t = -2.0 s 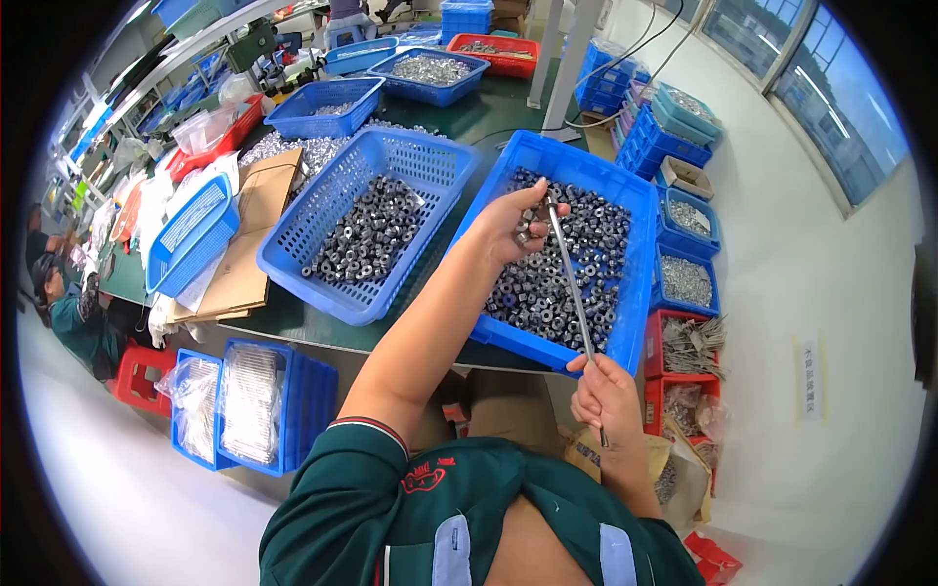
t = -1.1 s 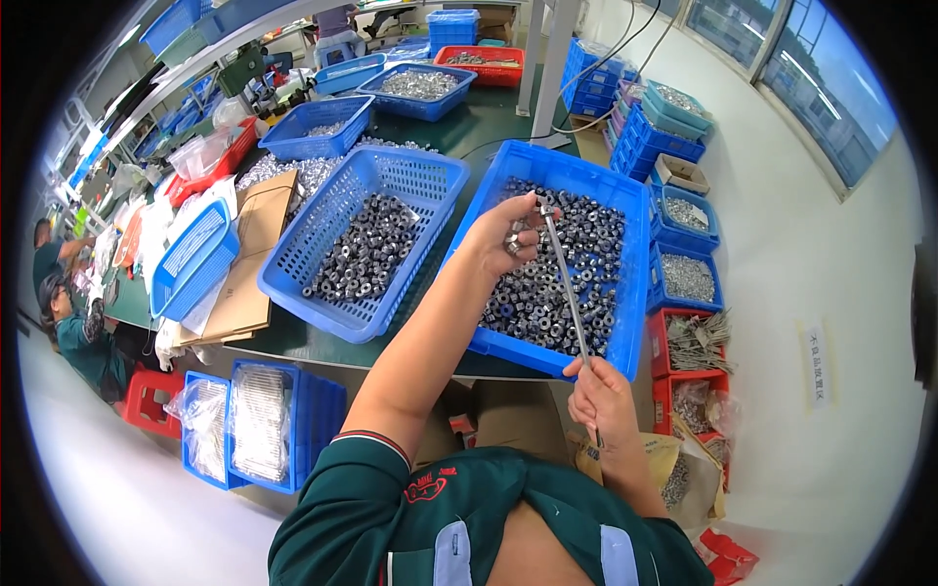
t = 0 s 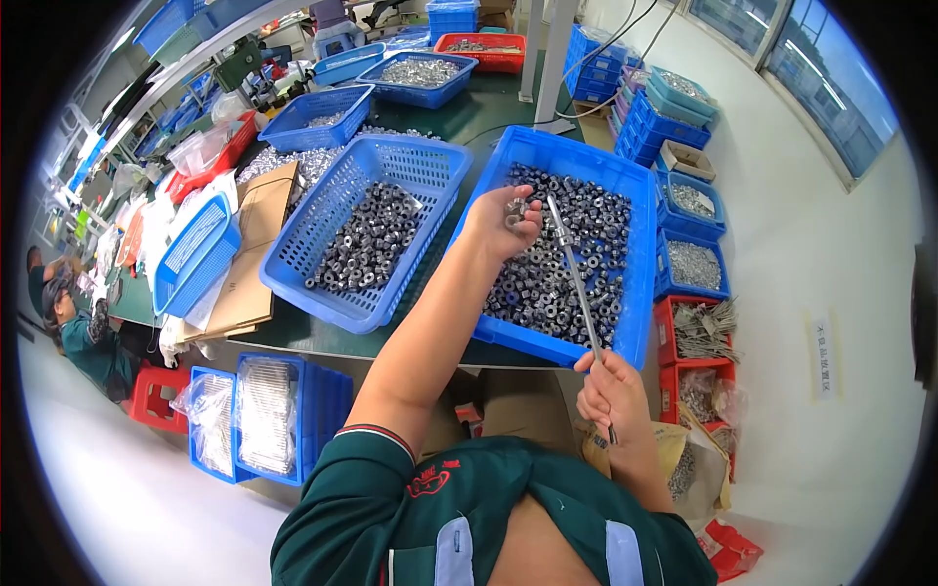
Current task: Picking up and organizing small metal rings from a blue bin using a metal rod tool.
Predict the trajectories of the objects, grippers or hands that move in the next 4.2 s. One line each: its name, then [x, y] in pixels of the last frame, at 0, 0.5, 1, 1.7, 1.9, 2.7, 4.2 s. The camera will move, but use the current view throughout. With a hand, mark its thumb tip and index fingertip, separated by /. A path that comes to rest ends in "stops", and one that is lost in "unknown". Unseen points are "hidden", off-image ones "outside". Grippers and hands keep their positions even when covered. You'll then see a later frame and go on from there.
handful of small metal rings: [516, 215] [523, 219] [533, 224] [522, 220] stops
left hand: [515, 188]/[527, 191] [533, 181]/[552, 183] [545, 186]/[562, 193] [533, 195]/[538, 198] [528, 190]/[533, 190] [545, 189]/[558, 196] [537, 192]/[545, 189]

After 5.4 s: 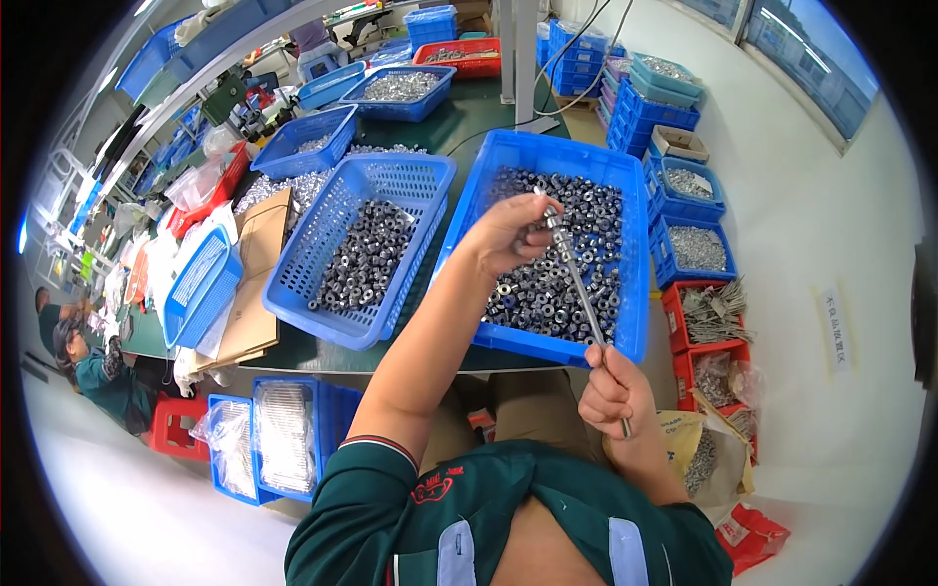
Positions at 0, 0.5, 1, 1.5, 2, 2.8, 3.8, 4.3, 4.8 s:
long metal rod: [589, 311] [586, 314] [580, 321] [581, 309] [588, 319] [581, 327] [584, 318] [575, 332] [574, 328]
handful of small metal rings: [539, 231] [561, 248] [553, 257] [555, 240] [566, 255] [555, 259] [568, 272] [553, 283] [551, 267]
left hand: [542, 194]/[553, 211] [518, 201]/[519, 196] [528, 194]/[536, 185] [535, 190]/[557, 203] [514, 196]/[521, 193] [539, 203]/[545, 198] [521, 191]/[532, 197] [533, 202]/[538, 183] [522, 183]/[537, 183]
right hand: [615, 349]/[600, 362] [603, 351]/[589, 363] [600, 362]/[588, 376] [598, 346]/[583, 358] [604, 364]/[590, 374] [594, 362]/[581, 375] [595, 355]/[582, 367] [593, 373]/[582, 384] unknown

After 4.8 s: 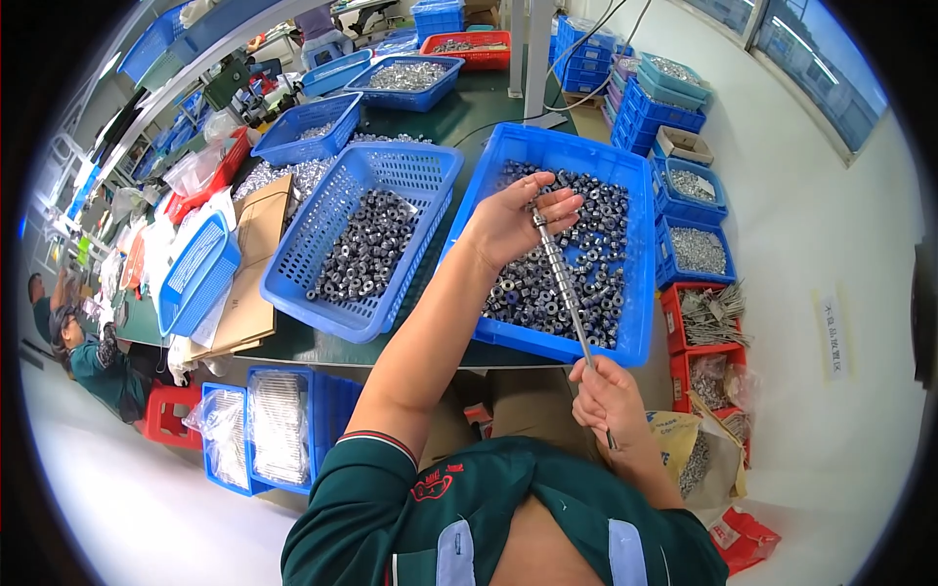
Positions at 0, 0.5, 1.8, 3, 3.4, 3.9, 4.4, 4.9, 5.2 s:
long metal rod: [579, 326] [577, 322] [576, 333] [580, 319] [576, 303] [475, 264] [416, 282] [587, 295] [643, 304]
handful of small metal rings: [557, 264] [557, 260] [551, 273] [558, 249] [561, 242] [442, 229] hidden hidden hidden
left hand: [531, 177]/[547, 178] [523, 175]/[554, 184] [520, 167]/[538, 172] [535, 172]/[569, 182] [548, 182]/[585, 198] [414, 230]/[451, 214] [389, 247]/[406, 239] [377, 227]/[393, 217] [552, 270]/[571, 253]

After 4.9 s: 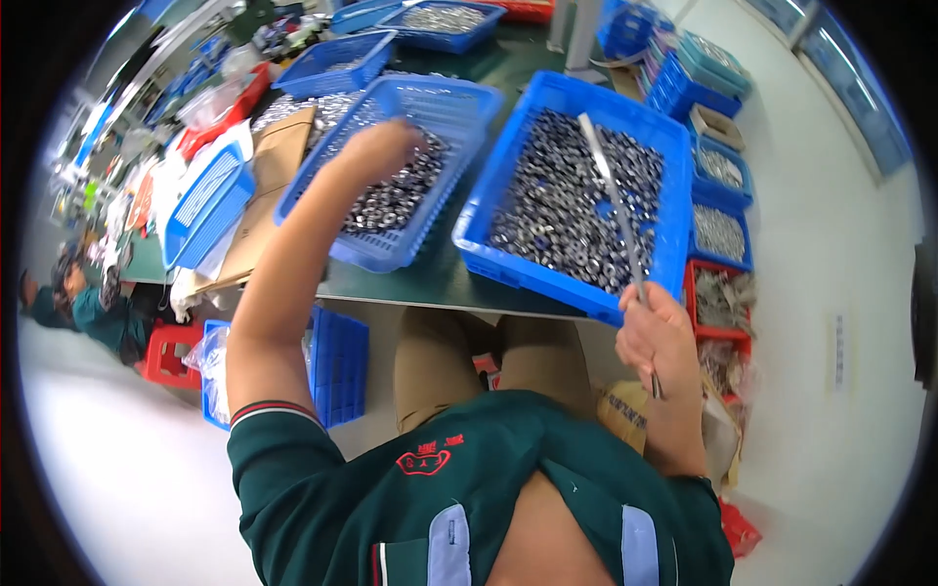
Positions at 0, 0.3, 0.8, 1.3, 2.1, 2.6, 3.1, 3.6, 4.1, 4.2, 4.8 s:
long metal rod: [630, 249] [680, 270] [683, 280] [684, 279] [682, 277] [679, 276] [644, 274] [627, 271] [631, 276] [630, 276] [623, 275]
handful of small metal rings: hidden hidden hidden hidden hidden [585, 223] [554, 159] [552, 162] [564, 176] [563, 173] [551, 170]
left hand: [410, 159]/[428, 151] [591, 222]/[612, 208] [579, 290]/[625, 282] [597, 241]/[621, 236] [593, 266]/[610, 250] [581, 240]/[587, 230] [569, 133]/[571, 147] [573, 135]/[585, 145] [596, 156]/[603, 168] [591, 146]/[600, 162] [559, 129]/[582, 151]
right hand: [636, 302]/[627, 305] [667, 301]/[660, 303] [671, 310]/[666, 313] [670, 311]/[665, 315] [666, 307]/[660, 309] [663, 306]/[658, 309] [641, 321]/[637, 324] [636, 318]/[623, 324] [633, 319]/[622, 324] [631, 316]/[621, 320] [629, 322]/[618, 327]

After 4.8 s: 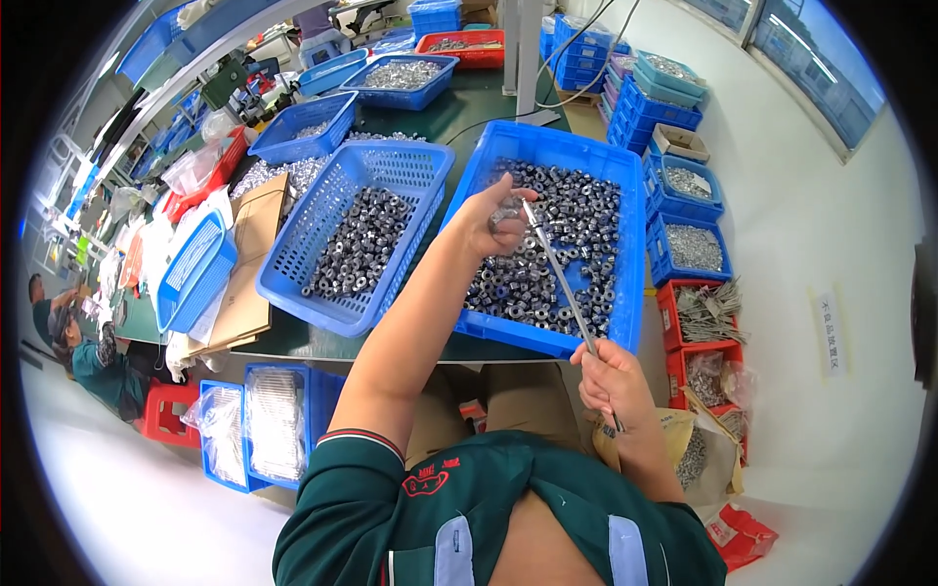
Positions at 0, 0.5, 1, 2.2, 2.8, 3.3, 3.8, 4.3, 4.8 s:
long metal rod: [577, 312] [560, 320] [558, 320] [573, 306] [569, 311] [578, 312] [579, 313] [575, 312] [571, 312]
handful of small metal rings: [503, 218] [514, 203] [514, 207] [514, 204] [516, 208] [520, 220] [515, 211] [529, 219] [517, 214]
left hand: [506, 177]/[531, 195] [511, 171]/[536, 190] [521, 175]/[544, 198] [516, 175]/[533, 184] [524, 184]/[540, 190] [538, 194]/[549, 199] [517, 183]/[536, 193] [537, 189]/[544, 196] [529, 185]/[539, 187]
right hand: [589, 357]/[579, 363] [581, 374]/[571, 378] [579, 374]/[570, 378] [579, 354]/[569, 364] [581, 359]/[573, 369] [581, 349]/[573, 361] [587, 355]/[578, 365] unknown

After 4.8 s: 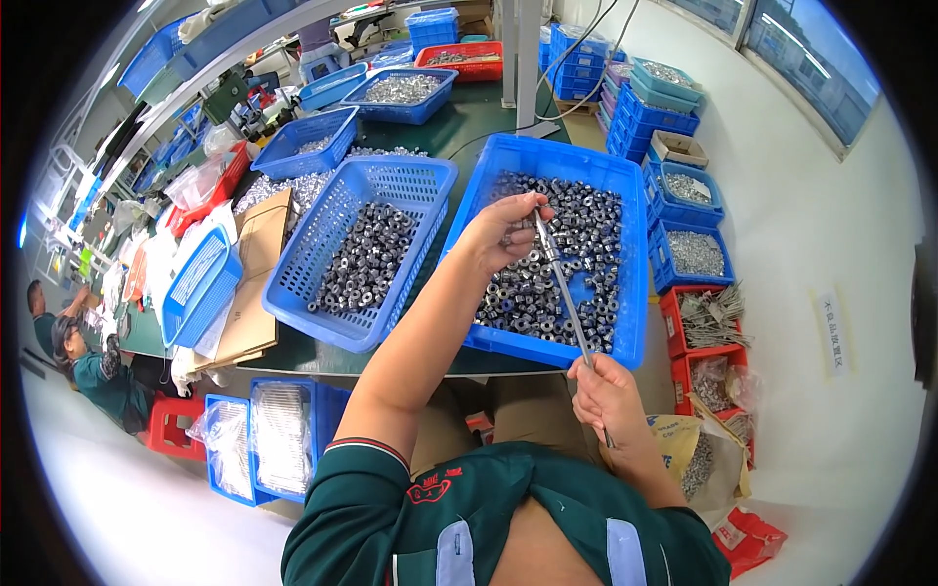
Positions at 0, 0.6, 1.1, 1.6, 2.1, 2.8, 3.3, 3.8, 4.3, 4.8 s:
long metal rod: [576, 324] [573, 311] [578, 302] [586, 327] [583, 329] [580, 322] [579, 312] [582, 326] stops
handful of small metal rings: [520, 227] [514, 221] [533, 241] [512, 225] [522, 224] [553, 252] [562, 252] [562, 270] [549, 276] [554, 274]
left hand: [531, 198]/[541, 200] [516, 181]/[536, 189] [544, 205]/[559, 223] [523, 197]/[534, 197] [530, 206]/[543, 200] [531, 200]/[553, 193] [556, 223]/[572, 219] [512, 198]/[519, 201] [527, 200]/[533, 189] [533, 207]/[528, 183]
right hand: [584, 366]/[576, 376] [593, 355]/[579, 370] [583, 339]/[572, 352] [598, 378]/[590, 385] [594, 374]/[588, 382] [588, 369]/[582, 379] [585, 353]/[577, 365] [589, 371]/[582, 379] [580, 376]/[574, 384] [590, 373]/[582, 384]

